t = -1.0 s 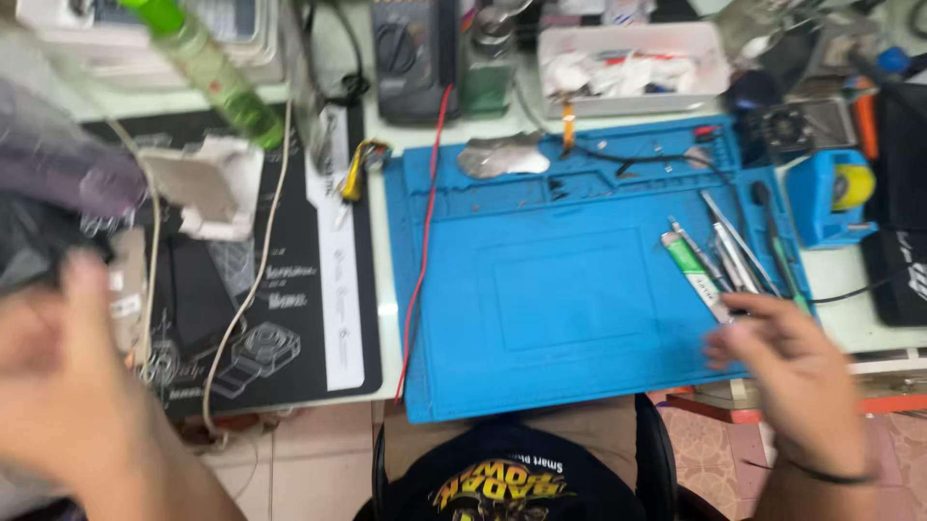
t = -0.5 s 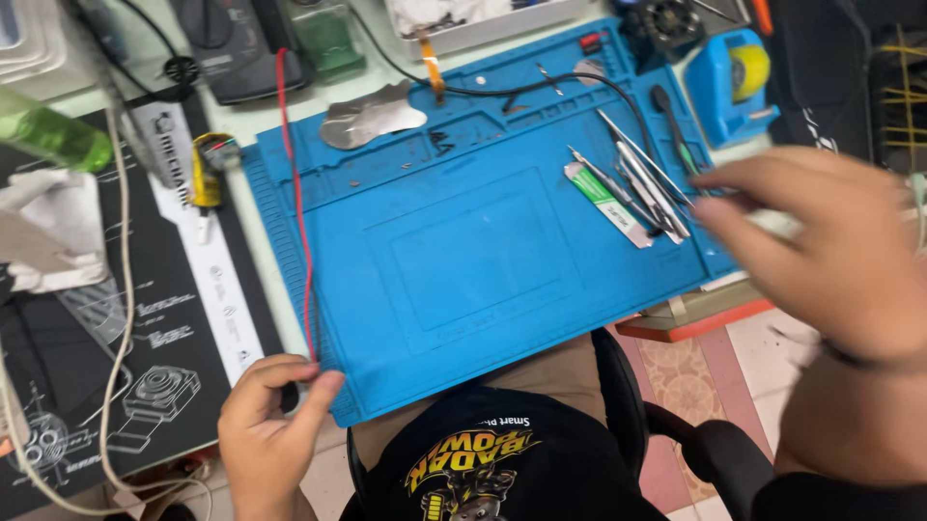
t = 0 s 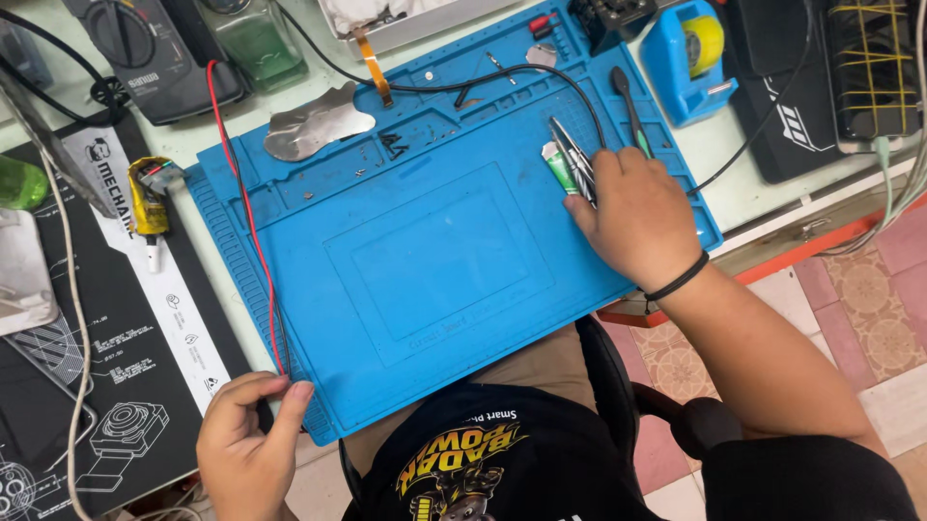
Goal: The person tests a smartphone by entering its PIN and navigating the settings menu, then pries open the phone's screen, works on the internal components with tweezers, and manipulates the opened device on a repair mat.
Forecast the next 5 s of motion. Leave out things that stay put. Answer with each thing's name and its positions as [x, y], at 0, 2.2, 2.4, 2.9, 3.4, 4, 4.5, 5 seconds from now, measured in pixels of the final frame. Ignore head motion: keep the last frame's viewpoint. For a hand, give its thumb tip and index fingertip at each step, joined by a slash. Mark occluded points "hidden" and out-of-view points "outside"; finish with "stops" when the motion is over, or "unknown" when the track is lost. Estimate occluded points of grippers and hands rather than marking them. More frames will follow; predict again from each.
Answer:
black-front silver smartphone: [29, 408] outside outside [322, 291] [374, 271] stops
bunch of metal hand tools with green packet: [577, 171] hidden hidden [595, 131] stops
left hand: [304, 393]/[281, 383] outside [41, 486]/outside [364, 380]/[282, 296] [322, 322]/[357, 270] [326, 313]/[359, 268] [328, 314]/[359, 267] [335, 319]/[362, 272]
right hand: [571, 205]/[603, 175] [584, 228]/[576, 208] [569, 229]/[559, 211] [466, 309]/[446, 278] [431, 348]/[415, 270] [414, 341]/[398, 271] [417, 345]/[405, 275] [409, 310]/[412, 292]

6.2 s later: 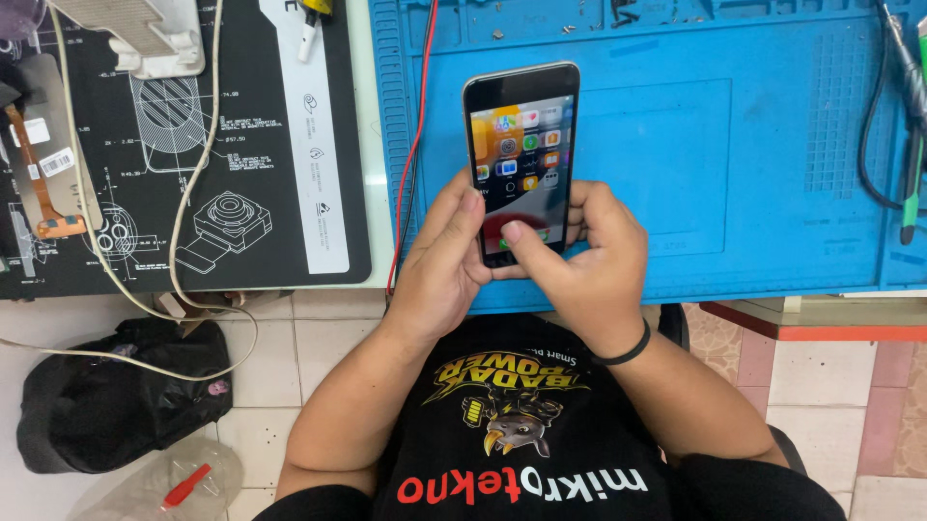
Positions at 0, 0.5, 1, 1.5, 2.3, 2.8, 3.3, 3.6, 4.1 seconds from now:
right hand: [520, 225]/[543, 203] [539, 224]/[545, 200] [523, 252]/[544, 191] [518, 255]/[539, 188] [527, 210]/[548, 171] [545, 207]/[553, 166] [523, 252]/[549, 150] [527, 255]/[549, 157] [533, 255]/[549, 164]

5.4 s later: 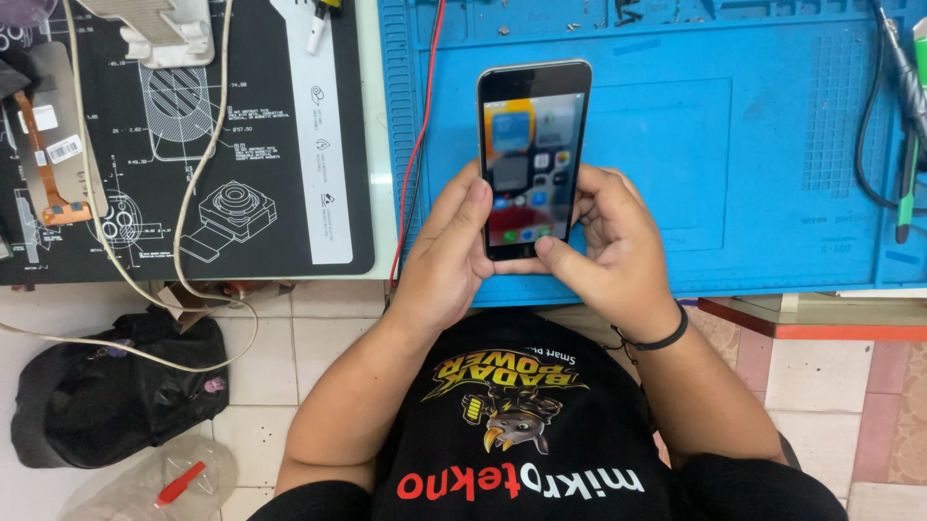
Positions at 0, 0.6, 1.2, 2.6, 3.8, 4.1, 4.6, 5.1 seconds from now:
black-front silver smartphone: [532, 161] [532, 161] [542, 172] [564, 194] [580, 180] [608, 202] [587, 203] [598, 199]
left hand: [477, 184]/[518, 151] [478, 178]/[527, 150] [484, 182]/[524, 149] [530, 233]/[532, 189] [581, 250]/[535, 142] [609, 248]/[569, 131] [621, 219]/[546, 177] [640, 214]/[554, 172]
right hand: [543, 245]/[557, 174] [547, 240]/[558, 171] [579, 215]/[602, 148] [627, 213]/[630, 177] [615, 204]/[614, 130] [608, 200]/[652, 130] [615, 225]/[663, 211] [628, 223]/[657, 206]

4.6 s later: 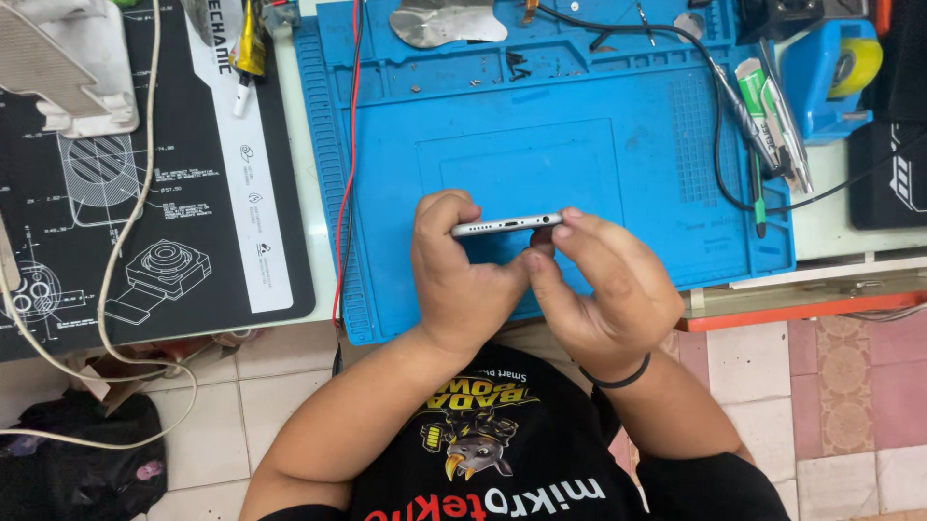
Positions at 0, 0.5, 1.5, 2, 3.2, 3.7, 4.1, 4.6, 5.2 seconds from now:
black-front silver smartphone: [507, 229] [515, 224] [514, 234] [491, 228] [503, 214] [497, 208] [501, 213] [428, 238] [395, 246]
left hand: [541, 240]/[468, 209] [555, 235]/[474, 204] [536, 235]/[483, 211] [544, 243]/[474, 239] [516, 237]/[508, 212] [523, 246]/[514, 204] [518, 240]/[504, 199] [433, 245]/[400, 242] [381, 237]/[325, 248]
right hand: [533, 246]/[567, 229] [543, 242]/[562, 225] [500, 264]/[515, 242] [487, 261]/[501, 233] [527, 223]/[548, 217] [526, 216]/[547, 204] [527, 232]/[542, 211] [459, 264]/[470, 246] [451, 268]/[457, 259]

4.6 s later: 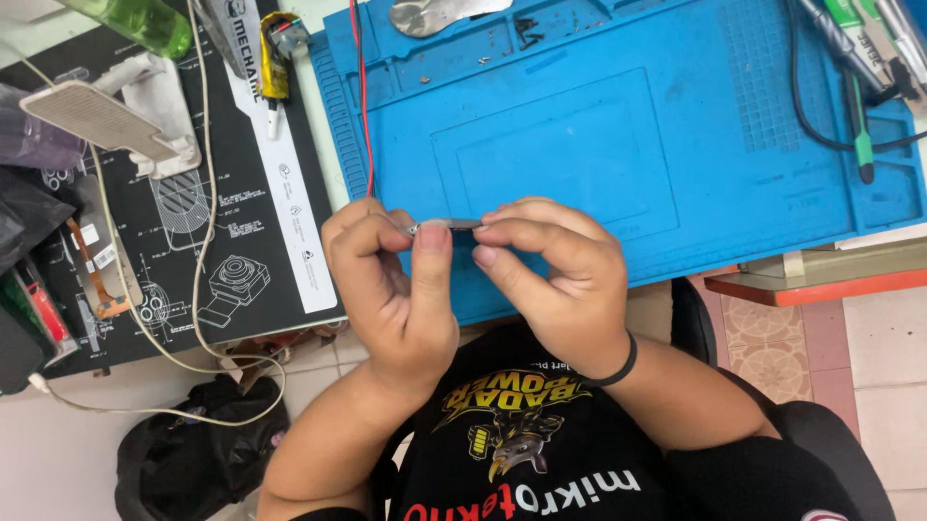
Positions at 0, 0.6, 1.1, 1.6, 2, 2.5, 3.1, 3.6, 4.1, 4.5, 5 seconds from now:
black-front silver smartphone: [442, 229] [415, 241] [418, 244] [422, 244] [499, 244] [554, 216] [558, 213] [555, 224] [547, 223] [526, 223] [556, 221]
left hand: [447, 236]/[409, 237] [401, 233]/[348, 249] [385, 239]/[339, 251] [395, 235]/[344, 248] [564, 246]/[453, 226] [562, 230]/[553, 176] [593, 227]/[619, 180] [508, 212]/[500, 212] [494, 221]/[509, 217] [471, 234]/[509, 208] [449, 245]/[495, 199]
right hand: [482, 252]/[487, 232] [476, 257]/[478, 247] [505, 256]/[506, 250] [516, 257]/[521, 246] [561, 274]/[576, 245] [613, 257]/[627, 225] [644, 227]/[654, 215] [631, 237]/[636, 228] [590, 239]/[589, 232] [530, 238]/[529, 229] [480, 249]/[481, 229]

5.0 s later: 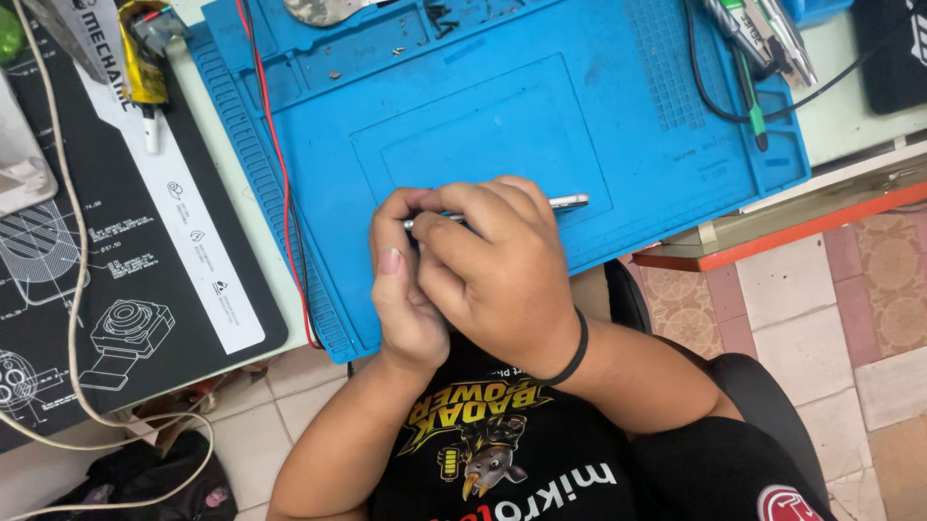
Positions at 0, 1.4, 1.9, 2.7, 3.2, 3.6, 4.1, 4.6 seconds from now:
black-front silver smartphone: [495, 213] [469, 223] [497, 204] [493, 204] [504, 201] [491, 207] [481, 210] [485, 212]
left hand: [387, 252]/[427, 197] [433, 217]/[443, 213] [424, 204]/[439, 199] [482, 258]/[455, 167] [481, 254]/[454, 170] [467, 260]/[451, 148] [446, 268]/[418, 147] [447, 266]/[422, 155]
right hand: [422, 251]/[421, 230] [486, 228]/[477, 216] [540, 241]/[547, 168] [543, 246]/[525, 157] [548, 242]/[539, 158] [524, 252]/[498, 161] [533, 251]/[507, 159] [530, 257]/[505, 165]

